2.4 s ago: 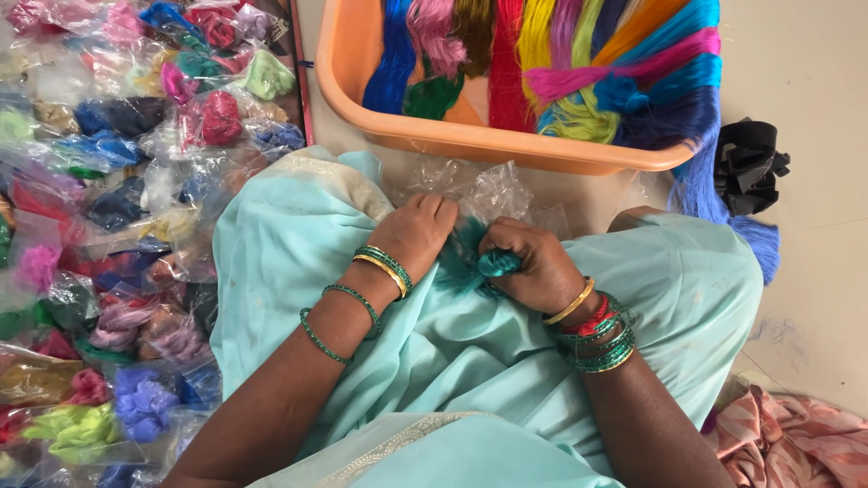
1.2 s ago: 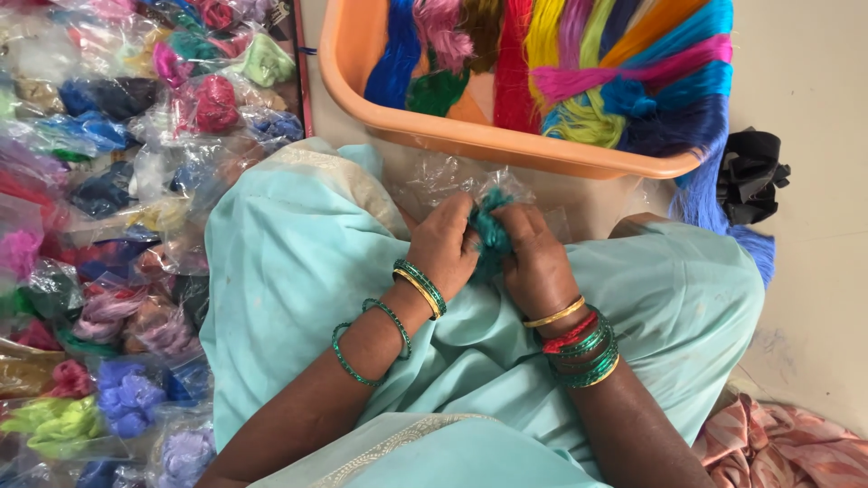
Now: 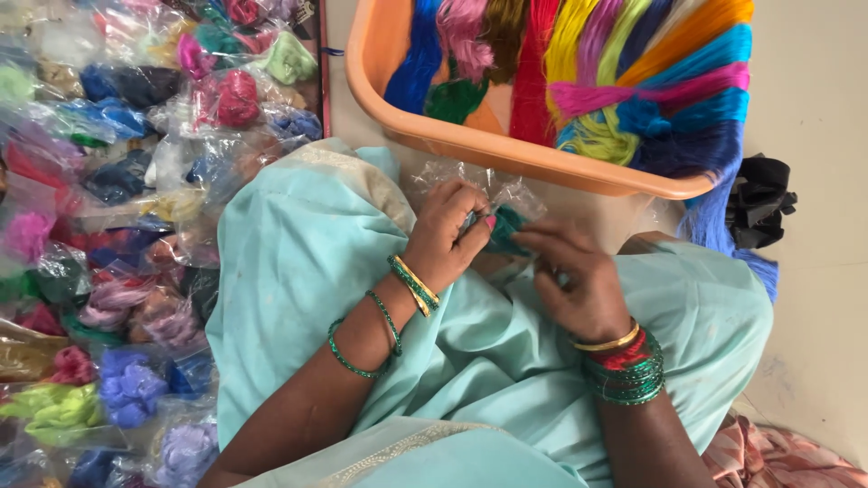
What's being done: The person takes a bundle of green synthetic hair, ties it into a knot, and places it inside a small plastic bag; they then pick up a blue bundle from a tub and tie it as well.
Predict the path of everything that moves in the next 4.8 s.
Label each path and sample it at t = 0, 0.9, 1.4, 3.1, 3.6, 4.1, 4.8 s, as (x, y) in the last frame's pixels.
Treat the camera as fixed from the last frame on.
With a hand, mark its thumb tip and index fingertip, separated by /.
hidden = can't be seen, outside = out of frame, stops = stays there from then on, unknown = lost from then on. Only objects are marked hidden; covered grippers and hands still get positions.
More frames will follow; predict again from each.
green synthetic hair bundle: (505, 229) (514, 259) (501, 252) hidden hidden hidden hidden
small clear plastic bag: (507, 213) (520, 231) (500, 228) hidden hidden hidden hidden
dark blue synthetic hair bundle: (715, 190) (715, 190) (715, 190) (715, 190) (725, 153) (756, 161) outside
left hand: (487, 224)/(482, 215) (508, 251)/(508, 236) (495, 239)/(481, 213) unknown
right hand: (538, 274)/(519, 240) (538, 273)/(545, 257) (519, 238)/(524, 226) (650, 189)/(678, 139) (711, 168)/(749, 104) (744, 161)/(743, 171) outside

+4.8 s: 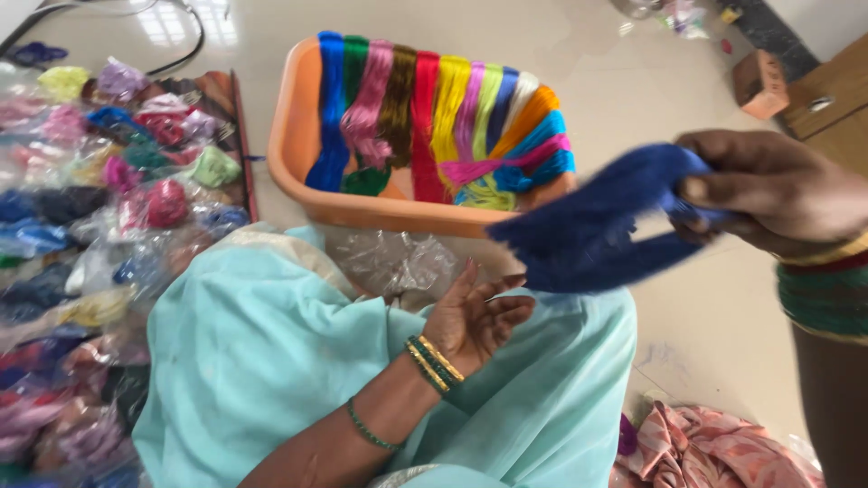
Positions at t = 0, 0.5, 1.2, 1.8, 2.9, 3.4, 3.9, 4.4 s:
dark blue synthetic hair bundle: (631, 203) (612, 282) (613, 221) (697, 253) (591, 309) (630, 330) (600, 320) (574, 330)
left hand: (466, 259)/(517, 282) (482, 298)/(484, 281) (595, 324)/(564, 252) (495, 319)/(486, 317) (468, 312)/(454, 318) (508, 349)/(490, 344) (477, 331)/(458, 343) (476, 328)/(459, 336)
right hand: (693, 183)/(660, 185) (673, 273)/(646, 258) (618, 150)/(610, 178) (788, 156)/(776, 180) (706, 322)/(684, 301) (516, 368)/(521, 282) (699, 325)/(685, 306) (630, 344)/(609, 331)

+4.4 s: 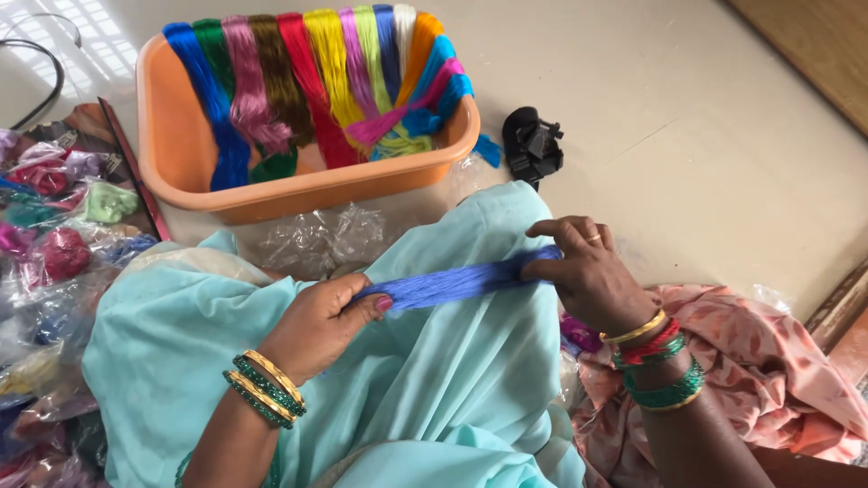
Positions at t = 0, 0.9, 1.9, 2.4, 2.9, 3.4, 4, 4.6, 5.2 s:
dark blue synthetic hair bundle: (468, 282) (450, 288) (447, 293) (419, 287) (472, 283) (422, 291) (466, 304) (456, 319) (429, 284)
left hand: (388, 304)/(375, 315) (356, 296)/(338, 301) (343, 294)/(329, 299) (377, 294)/(360, 291) (354, 295)/(342, 302) (368, 312)/(354, 311) (367, 337)/(365, 346) (364, 376)/(344, 370) (289, 338)/(289, 352)
right hand: (551, 280)/(525, 273) (567, 263)/(568, 249) (613, 269)/(600, 254) (434, 316)/(406, 277) (631, 272)/(616, 253) (435, 308)/(422, 290) (671, 273)/(619, 242) (721, 227)/(639, 169) (576, 270)/(557, 261)

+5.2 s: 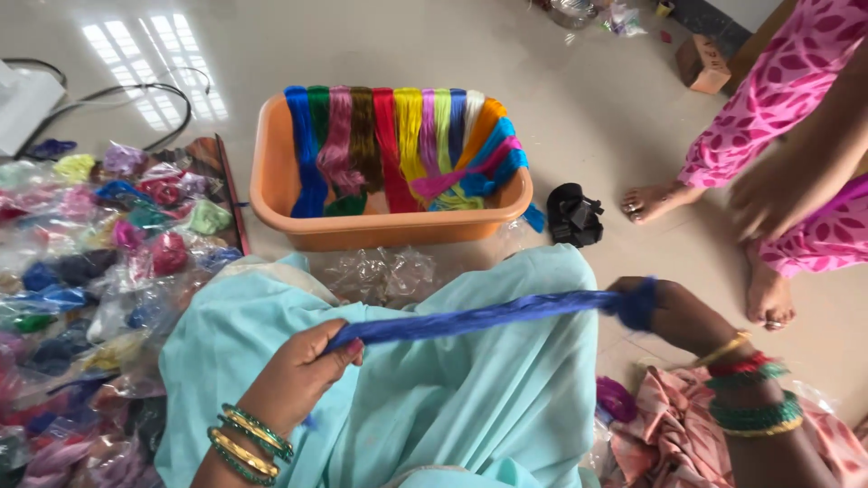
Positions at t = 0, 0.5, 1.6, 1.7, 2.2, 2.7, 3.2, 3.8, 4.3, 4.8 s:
dark blue synthetic hair bundle: (486, 314) (524, 325) (456, 334) (484, 323) (490, 339) (503, 325) (514, 335) (503, 355) (502, 348) (499, 359)
left hand: (362, 347)/(359, 361) (444, 400)/(428, 392) (385, 375)/(378, 377) (377, 368)/(372, 375) (427, 367)/(419, 367) (372, 364)/(371, 377) (414, 384)/(409, 386) (422, 378)/(415, 393) (427, 386)/(418, 403) (439, 373)/(431, 394)
right hand: (625, 318)/(606, 307) (450, 406)/(426, 329) (560, 326)/(524, 305) (625, 309)/(596, 285) (484, 364)/(459, 290) (643, 306)/(628, 296) (440, 383)/(404, 321) (652, 345)/(654, 295) (594, 333)/(559, 306) (562, 369)/(550, 275)

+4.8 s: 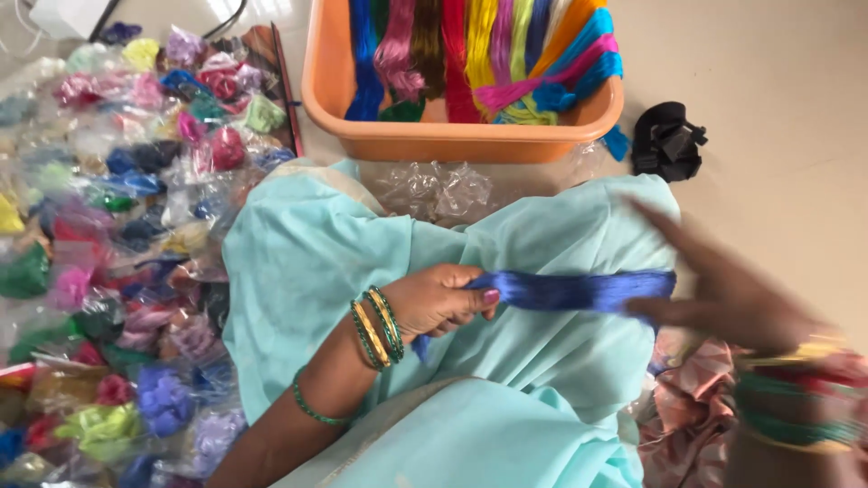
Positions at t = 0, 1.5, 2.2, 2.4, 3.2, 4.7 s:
dark blue synthetic hair bundle: (563, 291) (597, 261) (548, 255) (575, 274) (546, 257) (530, 285)
left hand: (495, 297)/(484, 317) (415, 236)/(447, 260) (411, 240)/(428, 275) (422, 244)/(435, 281) (400, 232)/(418, 268) (389, 228)/(405, 264)
right hand: (630, 312)/(636, 208) (759, 291)/(731, 273) (636, 243)/(617, 212) (758, 259)/(744, 226) (662, 246)/(645, 221) (698, 277)/(702, 226)

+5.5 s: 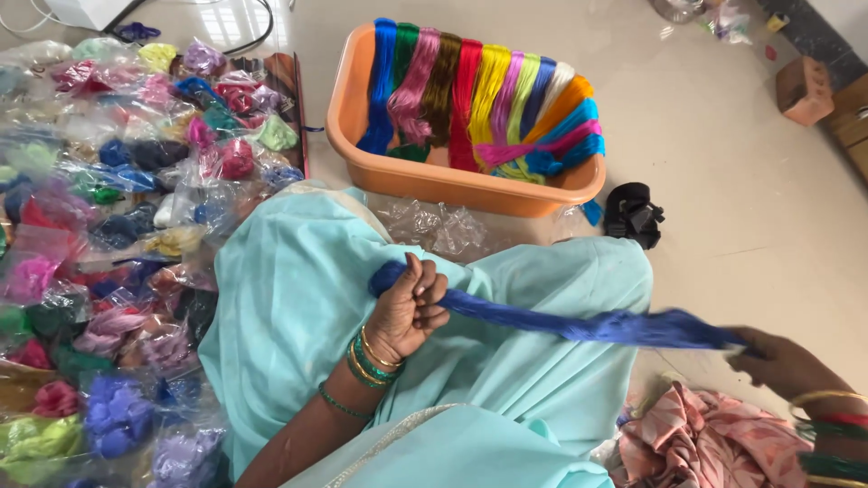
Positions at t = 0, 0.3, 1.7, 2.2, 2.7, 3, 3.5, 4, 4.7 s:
dark blue synthetic hair bundle: (556, 324) (525, 314) (557, 301) (547, 308) (547, 299) (547, 307) (590, 312) (542, 311) (524, 280)
left hand: (409, 254)/(415, 292) (408, 254)/(418, 292) (431, 264)/(436, 300) (427, 261)/(432, 296) (417, 265)/(426, 301) (416, 258)/(424, 292) (417, 255)/(429, 290) (396, 253)/(410, 286) (395, 257)/(409, 291)
right hand: (731, 359)/(729, 335) (513, 318)/(530, 244) (696, 283)/(697, 262) (622, 307)/(616, 271) (659, 300)/(651, 269) (702, 345)/(698, 320) (514, 317)/(497, 270) (753, 370)/(739, 341) (628, 273)/(611, 249)

